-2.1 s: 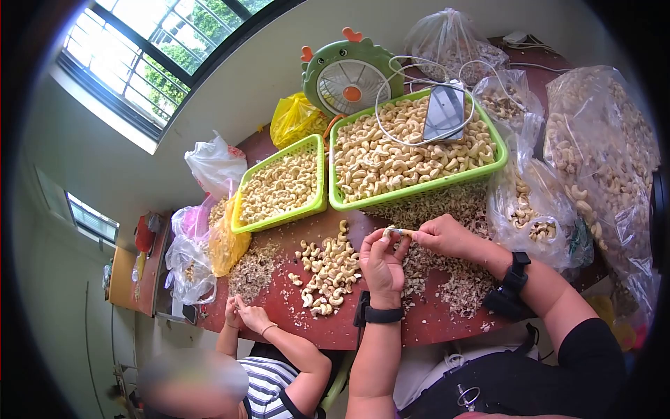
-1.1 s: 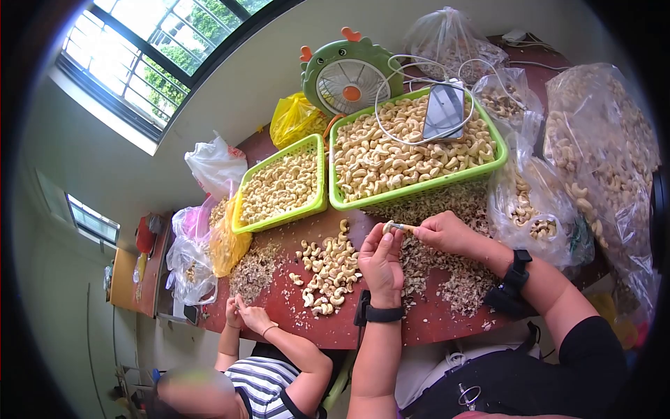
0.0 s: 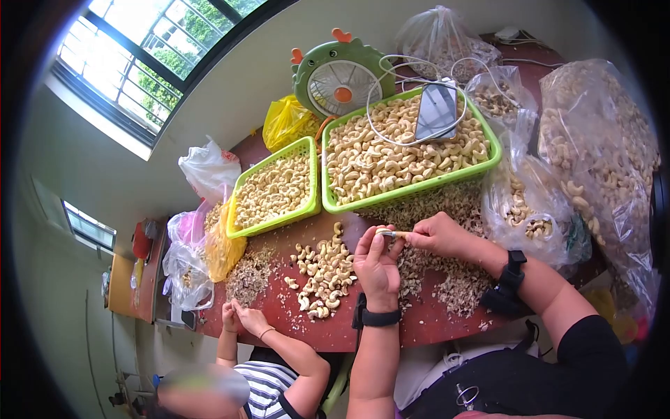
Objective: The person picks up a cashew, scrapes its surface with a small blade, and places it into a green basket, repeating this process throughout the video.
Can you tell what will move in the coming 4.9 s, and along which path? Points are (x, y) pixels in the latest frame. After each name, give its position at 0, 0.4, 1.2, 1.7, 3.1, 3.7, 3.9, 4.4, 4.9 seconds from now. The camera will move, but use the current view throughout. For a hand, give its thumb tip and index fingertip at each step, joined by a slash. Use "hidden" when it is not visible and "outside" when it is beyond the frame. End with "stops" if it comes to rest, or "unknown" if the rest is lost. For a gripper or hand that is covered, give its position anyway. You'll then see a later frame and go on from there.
cashew: (381, 230) (382, 233) (362, 237) (375, 231) (384, 233) (382, 232) (382, 231) (382, 233) (274, 268)
left hand: (379, 237)/(375, 228) (379, 238)/(375, 231) (357, 240)/(364, 239) (372, 239)/(370, 232) (382, 240)/(380, 228) (381, 239)/(379, 228) (380, 240)/(378, 228) (384, 240)/(379, 228) (287, 267)/(257, 265)

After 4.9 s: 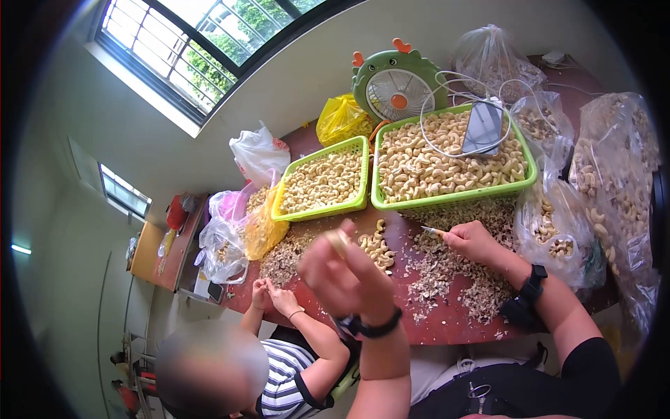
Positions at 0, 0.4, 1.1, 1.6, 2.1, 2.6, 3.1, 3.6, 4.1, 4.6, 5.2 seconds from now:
small blade with wooden handle: (437, 231) (435, 234) (432, 241) (435, 234) (433, 238) (432, 245) (433, 246) (435, 245) stops
cashew: hidden hidden hidden (391, 237) (412, 233) (418, 236) (419, 239) (420, 239) (418, 243) stops
left hand: (348, 242)/(323, 237) (362, 253)/(355, 249) (375, 254)/(369, 253) (387, 235)/(388, 224) (422, 246)/(410, 223) (430, 249)/(417, 224) (430, 249)/(421, 228) (429, 249)/(422, 230) (412, 241)/(413, 230) (417, 245)/(416, 228) (415, 244)/(418, 228)
right hand: (445, 236)/(452, 248) (443, 240)/(455, 250) (441, 245)/(452, 253) (443, 238)/(453, 250) (441, 242)/(450, 254) (438, 249)/(451, 260) (438, 250)/(453, 259) (440, 247)/(453, 258) stops

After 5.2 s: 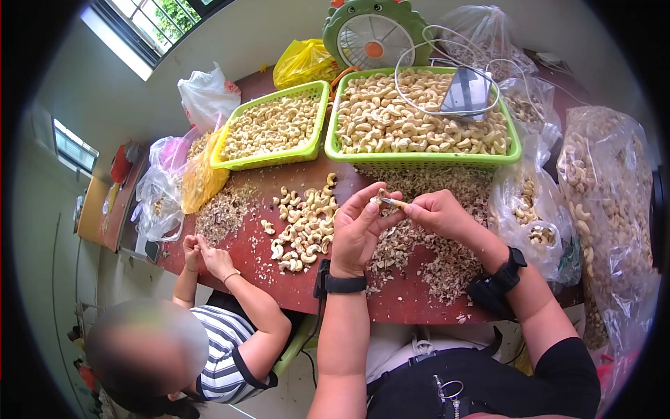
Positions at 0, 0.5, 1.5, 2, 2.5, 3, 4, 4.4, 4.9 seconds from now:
small blade with wooden handle: (398, 203) (401, 200) (400, 199) (400, 195) (408, 191) (405, 204) (403, 209) stops
left hand: (378, 204)/(383, 186) (381, 202)/(385, 189) (383, 201)/(384, 187) (374, 195)/(380, 189) (368, 196)/(366, 189) (394, 210)/(381, 179) (394, 211)/(386, 185) stops
right hand: (405, 207)/(416, 224) (409, 205)/(418, 217) (409, 206)/(418, 219) (407, 199)/(402, 209) (415, 195)/(417, 207) (413, 208)/(425, 222) (410, 213)/(423, 228) stops

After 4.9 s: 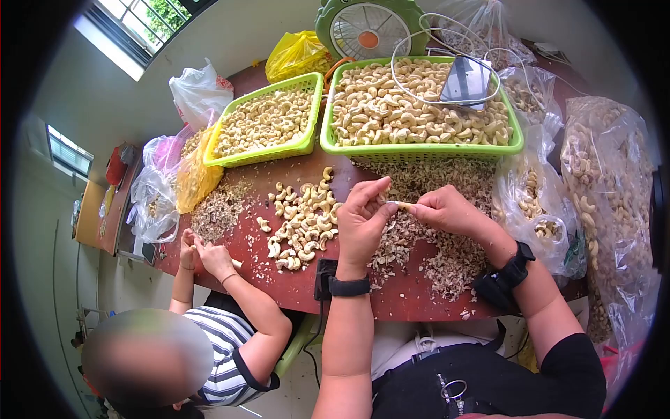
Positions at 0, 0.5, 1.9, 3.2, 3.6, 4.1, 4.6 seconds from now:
left hand: (394, 207)/(387, 180) (396, 208)/(390, 185) (400, 211)/(392, 192) (393, 206)/(390, 197) (391, 210)/(384, 186) (387, 209)/(387, 204) (390, 207)/(386, 192)

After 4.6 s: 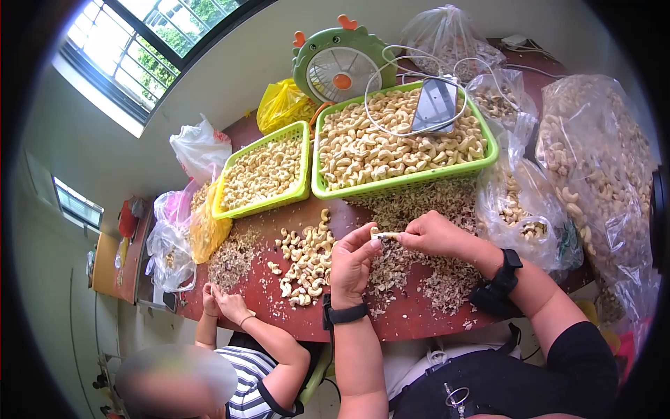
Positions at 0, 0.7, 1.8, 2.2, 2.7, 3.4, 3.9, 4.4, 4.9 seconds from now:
cashew: (375, 233) (372, 227) (375, 224) (372, 226) (373, 224) (372, 223) (369, 219) stops
left hand: (378, 240)/(374, 227) (372, 240)/(365, 219) (371, 232)/(377, 220) (364, 228)/(372, 222) stops

